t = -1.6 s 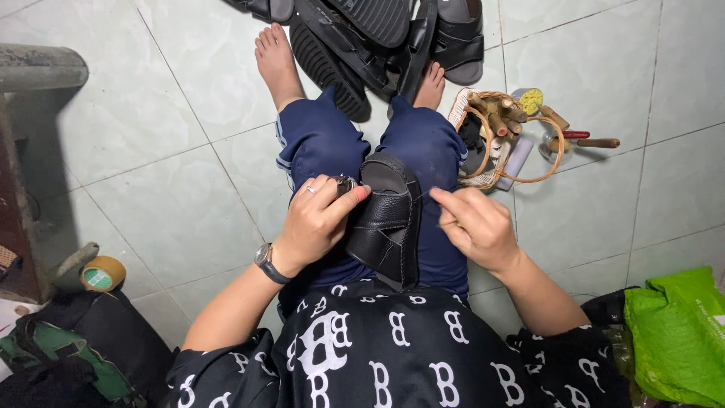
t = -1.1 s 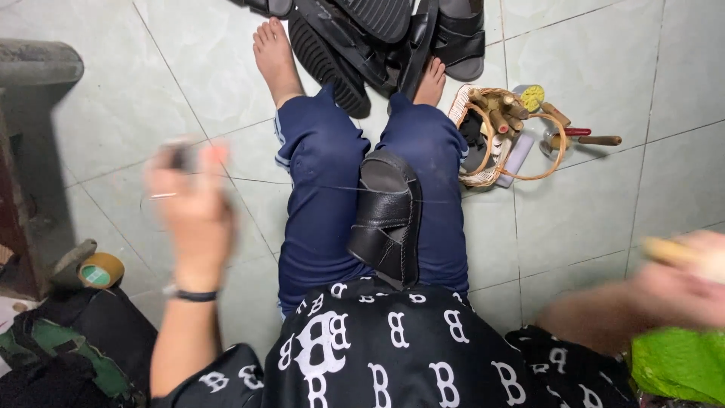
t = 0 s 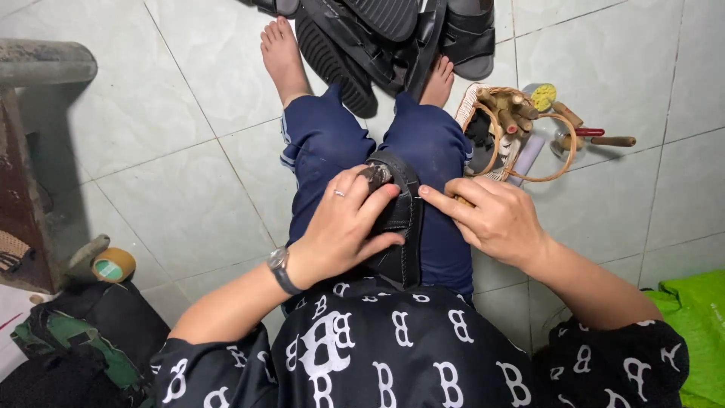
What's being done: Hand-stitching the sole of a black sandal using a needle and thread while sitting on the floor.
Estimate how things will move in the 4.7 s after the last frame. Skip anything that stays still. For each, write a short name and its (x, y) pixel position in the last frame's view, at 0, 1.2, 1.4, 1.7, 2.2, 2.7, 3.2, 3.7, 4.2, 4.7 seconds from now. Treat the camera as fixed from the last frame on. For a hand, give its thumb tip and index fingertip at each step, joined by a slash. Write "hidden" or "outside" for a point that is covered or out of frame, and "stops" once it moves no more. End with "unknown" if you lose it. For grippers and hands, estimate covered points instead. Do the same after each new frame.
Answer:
black cross-strap sandal: (397, 221) (379, 247) (377, 240) (383, 239) (382, 237) (396, 227) (407, 231) (407, 231) (391, 226) (393, 226)
wooden-handled stitching awl: (460, 201) hidden hidden hidden (504, 230) (486, 230) (468, 231) (448, 231) (468, 204) hidden
thin stitching thread: hidden hidden hidden hidden hidden (365, 187) (316, 171) hidden hidden hidden
left hand: (409, 236)/(400, 184) (387, 242)/(393, 238) (395, 223)/(405, 226) (395, 211)/(398, 197) (386, 211)/(402, 193) (369, 211)/(389, 189) (233, 152)/(239, 125) (384, 208)/(391, 223) (361, 192)/(345, 126) (426, 231)/(402, 157)
right hand: (455, 208)/(422, 189) (431, 231)/(427, 205) (434, 231)/(431, 208) (428, 232)/(427, 208) (497, 235)/(466, 209) (445, 225)/(439, 219) unknown

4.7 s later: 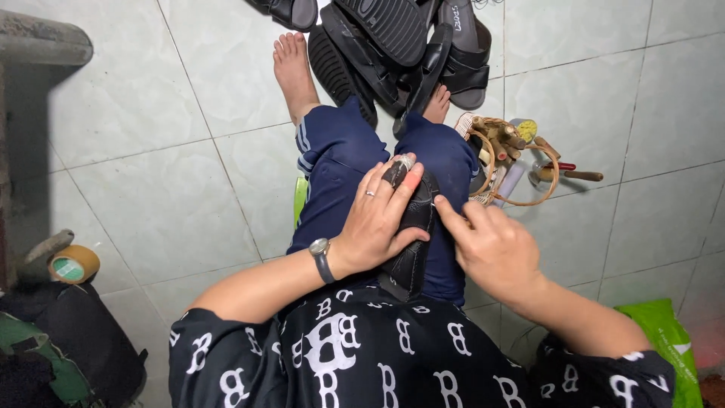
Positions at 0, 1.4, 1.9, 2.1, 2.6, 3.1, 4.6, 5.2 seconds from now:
black cross-strap sandal: (412, 227) (416, 234) (404, 225) (403, 222) (410, 232) (404, 228) (402, 238) (408, 234)
wooden-handled stitching awl: hidden hidden hidden (628, 314) (567, 272) (474, 208) hidden hidden
thin stitching thread: hidden hidden (434, 211) (329, 172) (348, 172) (373, 172) hidden hidden
left hand: (433, 238)/(420, 163) (393, 210)/(421, 187) (373, 202)/(395, 186) (260, 157)/(279, 137) (404, 220)/(409, 235) (339, 160)/(325, 140) (402, 209)/(413, 209) (390, 213)/(415, 191)
right hand: (460, 221)/(437, 198) (519, 248)/(493, 213) (457, 228)/(451, 218) (650, 312)/(645, 312) (456, 210)/(443, 191) (467, 217)/(442, 199) (434, 228)/(439, 206) (453, 267)/(428, 254)

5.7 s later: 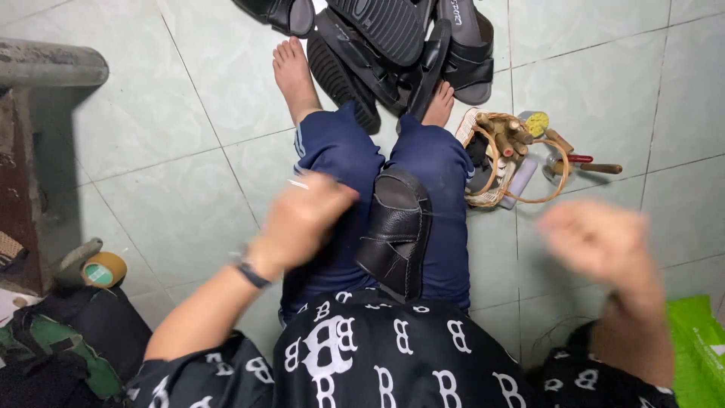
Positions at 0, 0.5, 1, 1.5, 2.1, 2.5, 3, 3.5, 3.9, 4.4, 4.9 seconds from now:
black cross-strap sandal: (395, 233) (398, 233) (393, 242) (391, 230) (390, 246) (392, 245) (395, 239) (393, 235) (398, 229) (411, 241) (411, 241)
wooden-handled stitching awl: hidden hidden (440, 221) (458, 202) (416, 206) (428, 209) (443, 214) (457, 218) (464, 218) (441, 230) hidden
thin stitching thread: (436, 214) (404, 204) (372, 193) (340, 182) hidden hidden hidden hidden hidden (398, 213) (369, 184)
left hand: (329, 204)/(343, 188) (383, 212)/(370, 214) (383, 195)/(392, 184) (272, 165)/(270, 158) (416, 233)/(400, 187) (407, 228)/(398, 220) (399, 216)/(396, 191) (371, 188)/(371, 160) (375, 221)/(383, 165) (399, 246)/(408, 189) (215, 117)/(209, 112)
right hand: (564, 233)/(561, 227) (446, 211)/(433, 189) (437, 209)/(411, 189) (455, 210)/(428, 196) (439, 212)/(419, 197) (436, 213)/(429, 200) (428, 216)/(423, 199) (488, 238)/(458, 205) (434, 227)/(436, 213) (421, 228)/(417, 224) (680, 236)/(682, 222)

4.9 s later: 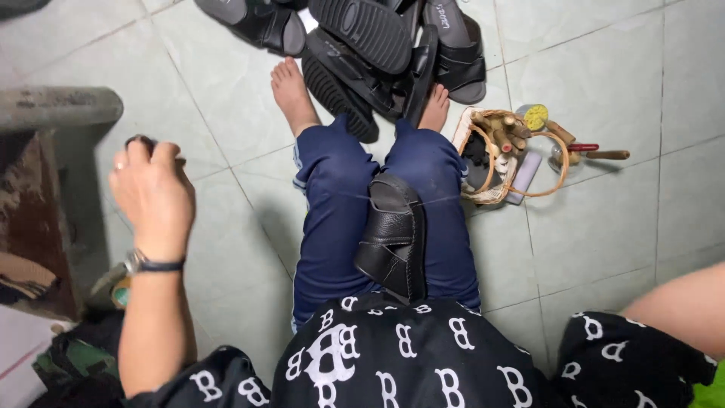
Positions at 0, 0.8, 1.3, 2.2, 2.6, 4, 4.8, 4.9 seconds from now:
black cross-strap sandal: (392, 238) (396, 251) (416, 238) stops
wooden-handled stitching awl: hidden hidden hidden hidden hidden (577, 215) (659, 283) (643, 268)
roll of masking tape: hidden hidden hidden hidden hidden (535, 181) (412, 156) (406, 161)
strip of masking tape: hidden hidden hidden hidden hidden hidden (535, 218) (518, 215)
left hand: (193, 154)/(186, 150) (298, 158)/(309, 185) (295, 165)/(278, 112) (362, 158)/(357, 125) (361, 157)/(355, 122) (398, 184)/(405, 149) (407, 156)/(417, 96) (396, 163)/(407, 103)
right hand: (671, 206)/(668, 192) (415, 206)/(393, 191) (487, 178)/(488, 172) (476, 151)/(474, 161) (475, 153)/(480, 154) (562, 193)/(575, 194) (614, 234)/(632, 250) (603, 232)/(622, 244)

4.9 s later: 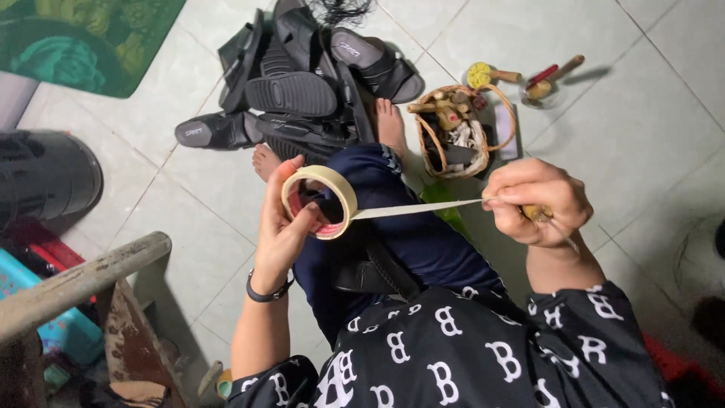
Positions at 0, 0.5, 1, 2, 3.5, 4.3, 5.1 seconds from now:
wooden-handled stitching awl: (537, 213) (491, 230) (527, 219) (351, 232) (508, 197) (486, 221) (394, 221)
roll of masking tape: (319, 202) (317, 226) (312, 222) (302, 243) hidden (409, 168) hidden
strip of masking tape: (417, 209) (396, 225) (384, 229) (310, 240) (467, 144) (423, 205) (350, 246)
left hand: (311, 208)/(294, 159) (333, 240)/(347, 221) (336, 235)/(298, 201) (318, 250)/(309, 256) (440, 194)/(439, 170) (289, 212)/(324, 141) (355, 257)/(289, 190)
right hand: (488, 193)/(502, 199) (450, 227)/(458, 223) (490, 215)/(505, 205) (331, 249)/(318, 233) (473, 214)/(493, 129) (445, 234)/(424, 212) (372, 246)/(337, 223)

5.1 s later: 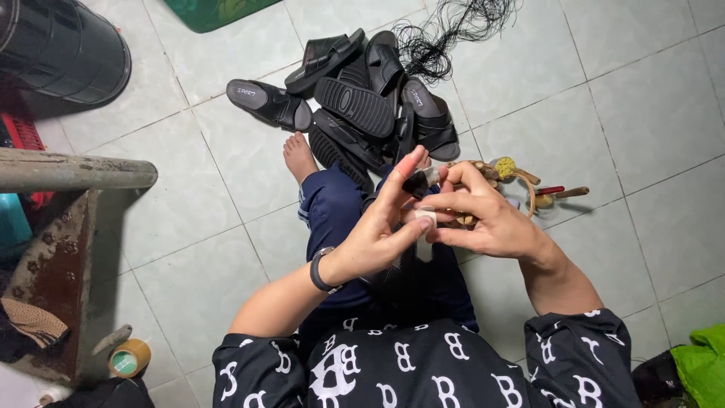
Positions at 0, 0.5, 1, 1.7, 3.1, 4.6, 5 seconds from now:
wooden-handled stitching awl: (464, 220) (459, 212) (453, 218) (448, 224) (478, 215) (438, 249) (436, 246)
strip of masking tape: (425, 221) (420, 214) (408, 200) (407, 227) (435, 205) (394, 234) (389, 228)
left hand: (433, 227)/(420, 148) (424, 220)/(400, 140) (410, 210)/(360, 147) (410, 221)/(346, 152) (397, 221)/(371, 163) (372, 234)/(362, 219) (382, 252)/(342, 210)
right hand: (430, 236)/(416, 201) (430, 239)/(423, 194) (410, 222)/(410, 212) (412, 228)/(411, 221) (444, 210)/(437, 209) (406, 260)/(403, 261) (400, 253)/(399, 253)

